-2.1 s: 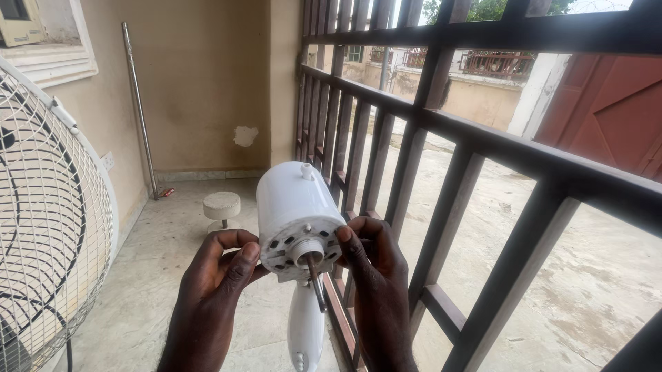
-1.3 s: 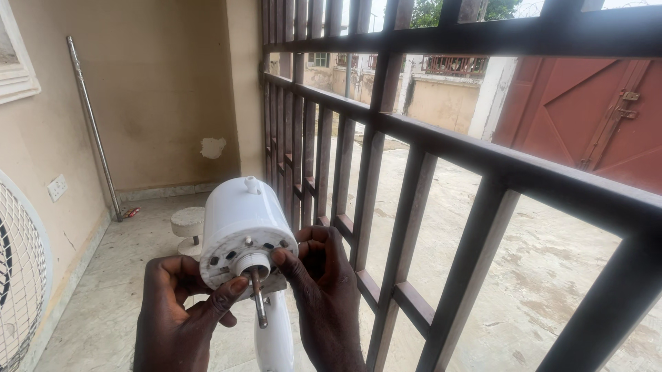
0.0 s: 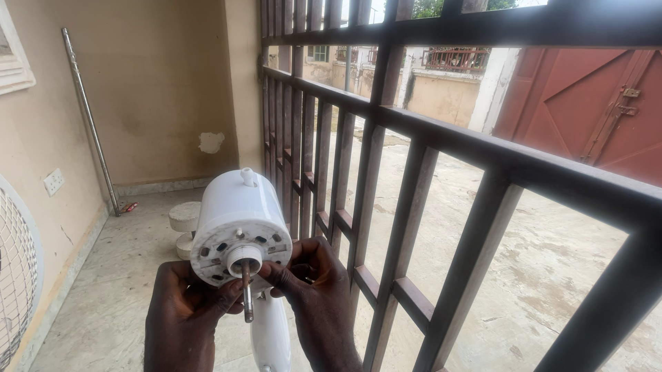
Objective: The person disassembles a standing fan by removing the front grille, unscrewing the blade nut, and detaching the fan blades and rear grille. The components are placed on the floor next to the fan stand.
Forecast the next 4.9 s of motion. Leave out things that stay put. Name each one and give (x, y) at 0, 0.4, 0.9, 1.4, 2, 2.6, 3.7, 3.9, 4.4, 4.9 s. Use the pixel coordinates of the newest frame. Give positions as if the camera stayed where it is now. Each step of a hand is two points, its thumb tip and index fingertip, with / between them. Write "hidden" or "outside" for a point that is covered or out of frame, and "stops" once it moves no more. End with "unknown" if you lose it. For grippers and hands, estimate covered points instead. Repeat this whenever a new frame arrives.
left hand: (234, 280)/(210, 273) (233, 272)/(215, 271) (231, 275)/(214, 276) (242, 292)/(221, 268) (248, 304)/(241, 274) (228, 297)/(238, 290) outside outside outside outside
right hand: (262, 263)/(284, 259) (263, 263)/(283, 260) (259, 266)/(280, 263) (272, 291)/(283, 266) (280, 295)/(281, 269) (295, 303)/(291, 275) outside outside outside outside

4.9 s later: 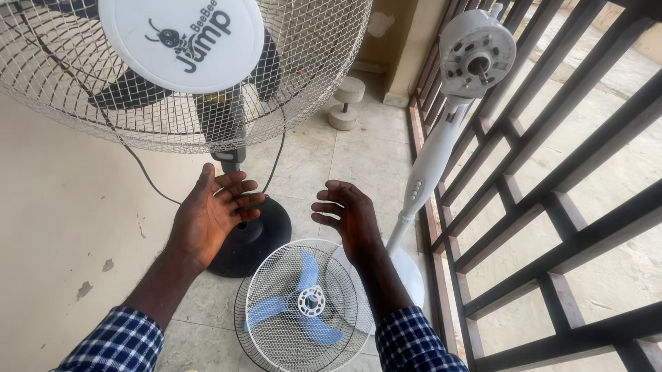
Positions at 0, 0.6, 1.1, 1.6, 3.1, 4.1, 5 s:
white mesh front grille with logo disc: (181, 43) (181, 43) (181, 43) (181, 43) outside outside outside
left hand: (205, 167)/(244, 177) (217, 180)/(246, 191) (217, 180)/(246, 192) (185, 162)/(213, 163) outside/(14, 99) outside outside
right hand: (337, 187)/(327, 185) (322, 195)/(316, 195) (326, 195)/(317, 195) (313, 173)/(301, 174) (311, 55)/(356, 46) (312, 76)/(357, 54) (234, 84)/(255, 55)

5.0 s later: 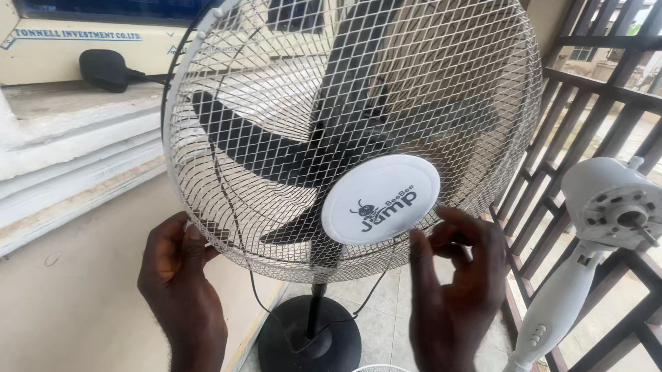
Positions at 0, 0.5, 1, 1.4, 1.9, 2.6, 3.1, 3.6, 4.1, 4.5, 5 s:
white mesh front grille with logo disc: (362, 139) (387, 140) (387, 143) (377, 146) (375, 148) (369, 144) (365, 143) (357, 138) (354, 139) (355, 147) (355, 159)
left hand: (191, 227)/(195, 214) (207, 230)/(211, 215) (192, 231)/(208, 219) (197, 234)/(214, 224) (199, 239)/(217, 229) (207, 241)/(210, 231) (204, 237)/(205, 227) (204, 232)/(205, 223) (213, 226)/(207, 215) (262, 114)/(227, 39) outside
right hand: (410, 236)/(437, 214) (236, 322)/(232, 254) (229, 325)/(227, 257) (222, 313)/(218, 255) (232, 314)/(228, 254) (243, 312)/(230, 266) (258, 307)/(244, 282) (435, 230)/(456, 217) (413, 219)/(462, 195) (402, 225)/(463, 200) (390, 234)/(437, 201)

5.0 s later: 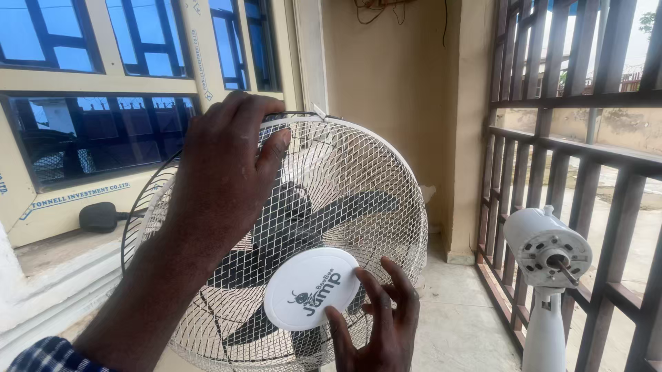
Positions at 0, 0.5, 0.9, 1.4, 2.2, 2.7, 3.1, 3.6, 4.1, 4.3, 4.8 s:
white mesh front grille with logo disc: (295, 248) (297, 245) (291, 244) (282, 253) (284, 260) (290, 260) (281, 265) (261, 258) (256, 270) (267, 291) (285, 343)
left hand: (287, 138)/(277, 116) (295, 127)/(316, 112) (311, 114)/(293, 121) (310, 117)/(298, 121) (310, 122)/(296, 128) (308, 123)/(303, 118) (310, 128)/(291, 131) (295, 114)/(292, 116) (282, 124)/(261, 126) (231, 140)/(221, 152) (169, 249)/(168, 246)
right hand: (331, 310)/(361, 273) (313, 318)/(333, 275) (310, 325)/(329, 277) (303, 323)/(324, 271) (306, 292)/(331, 212) (309, 290)/(327, 214) (303, 288)/(324, 215) (301, 286)/(317, 219) (316, 277)/(317, 233) (358, 272)/(367, 233) (444, 278)/(439, 278)

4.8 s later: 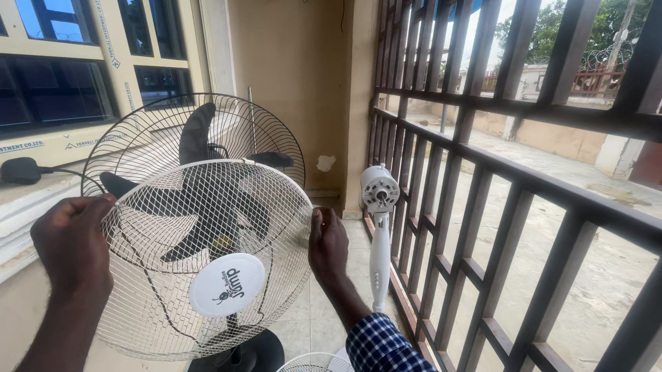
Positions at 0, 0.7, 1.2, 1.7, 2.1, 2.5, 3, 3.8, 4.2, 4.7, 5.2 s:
white mesh front grille with logo disc: (209, 260) (262, 320) outside outside outside outside outside outside outside outside outside
left hand: (110, 200)/(107, 198) (181, 291)/(181, 292) (204, 335)/(209, 359) outside outside outside outside outside outside (271, 339)/(272, 351) (240, 322)/(247, 328)
right hand: (318, 212)/(318, 215) (349, 277)/(344, 285) (362, 344)/(360, 348) outside outside outside outside outside outside (350, 346)/(353, 354) (335, 314)/(336, 312)

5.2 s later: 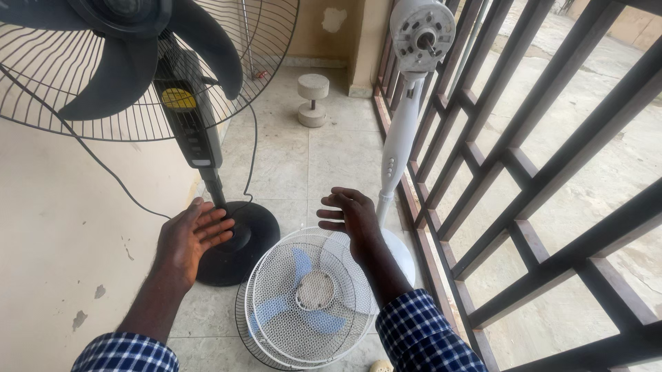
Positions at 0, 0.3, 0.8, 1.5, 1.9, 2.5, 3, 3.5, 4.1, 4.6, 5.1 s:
black five-blade fan rotor: (129, 16) (129, 16) (129, 16) (140, 2) (134, 12) (133, 10) (131, 4) (131, 10) (113, 4) outside outside
left hand: (199, 198)/(213, 204) (135, 193)/(155, 196) (32, 133)/(55, 134) (92, 65)/(65, 49) (71, 50)/(84, 59) (66, 24)/(99, 37) (83, 27)/(91, 33) (80, 25)/(77, 40) (74, 30)/(47, 44) (102, 6)/outside outside
right hand: (333, 193)/(333, 190) (314, 171)/(311, 169) (265, 81)/(262, 80) (197, 37)/(208, 26) (160, 38)/(185, 19) (146, 40)/(170, 8) (136, 36)/outside (131, 40)/(157, 3) (131, 42)/(155, 2) (117, 46)/(141, 5) (95, 49)/(131, 10)

